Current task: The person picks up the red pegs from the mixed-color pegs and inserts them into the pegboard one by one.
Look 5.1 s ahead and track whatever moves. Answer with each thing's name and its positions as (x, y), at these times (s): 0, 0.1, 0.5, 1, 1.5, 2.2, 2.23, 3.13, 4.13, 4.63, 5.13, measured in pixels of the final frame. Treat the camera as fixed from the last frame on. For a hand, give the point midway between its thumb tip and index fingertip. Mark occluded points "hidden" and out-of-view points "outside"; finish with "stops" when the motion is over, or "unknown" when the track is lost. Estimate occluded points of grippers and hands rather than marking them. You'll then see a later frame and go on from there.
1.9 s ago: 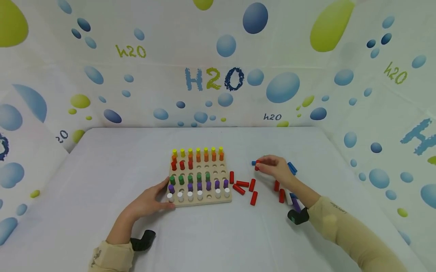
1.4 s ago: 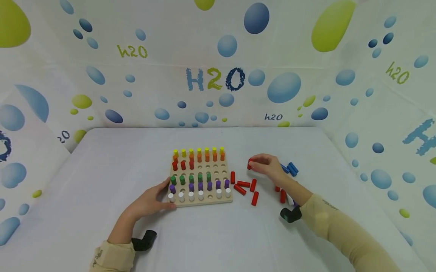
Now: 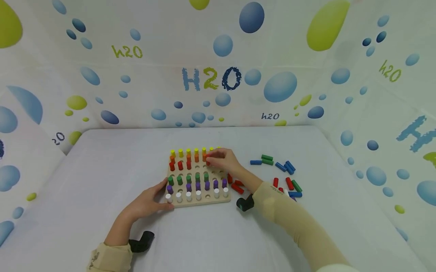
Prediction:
red wooden peg: (208, 161) (205, 162) (197, 163) stops
right hand: (202, 156) (198, 158) (190, 160) (191, 163) (191, 163) (210, 163) (211, 163) (225, 177) (225, 182) stops

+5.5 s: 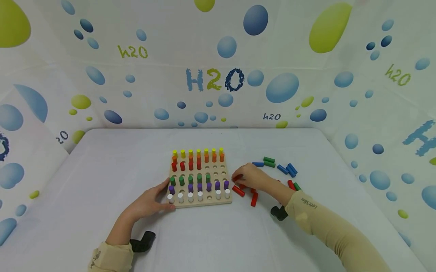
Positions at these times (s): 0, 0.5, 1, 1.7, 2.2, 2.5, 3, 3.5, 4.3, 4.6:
red wooden peg: (237, 178) (236, 172) (237, 169) (231, 165) (227, 164) (225, 164) (222, 165) (219, 165) (215, 164) (215, 164)
right hand: (228, 181) (228, 174) (230, 168) (225, 162) (221, 162) (219, 162) (217, 162) (214, 162) (210, 162) (209, 162)

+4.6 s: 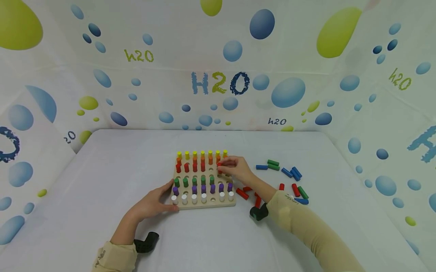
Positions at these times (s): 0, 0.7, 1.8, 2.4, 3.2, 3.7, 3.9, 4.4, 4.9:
red wooden peg: (219, 168) (215, 166) (211, 165) stops

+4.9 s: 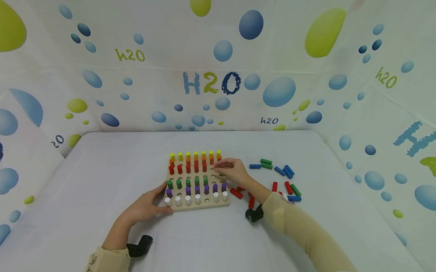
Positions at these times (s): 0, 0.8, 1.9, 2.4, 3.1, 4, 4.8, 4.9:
right hand: (210, 167) (217, 167) (226, 173) (230, 176) (231, 185) (234, 188) stops

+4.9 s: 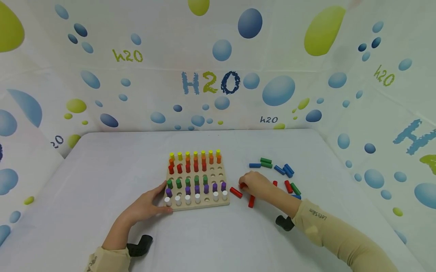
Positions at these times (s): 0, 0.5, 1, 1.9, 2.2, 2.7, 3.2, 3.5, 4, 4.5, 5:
red wooden peg: (243, 185) (244, 184) (243, 181) (246, 178) (245, 177) (244, 175) (240, 173) (237, 172) (231, 171) (226, 170) (222, 169)
right hand: (236, 189) (236, 187) (236, 183) (238, 177) (239, 175) (238, 172) (234, 171) (231, 169) (226, 168) (221, 168) (217, 166)

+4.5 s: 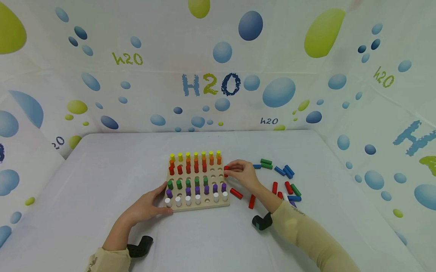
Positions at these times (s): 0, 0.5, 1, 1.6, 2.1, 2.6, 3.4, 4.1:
red wooden peg: (226, 172) (222, 170) (218, 169) (213, 167) stops
right hand: (221, 169) (217, 167) (213, 167) (209, 165) (208, 165) (208, 166) (208, 167) (212, 167)

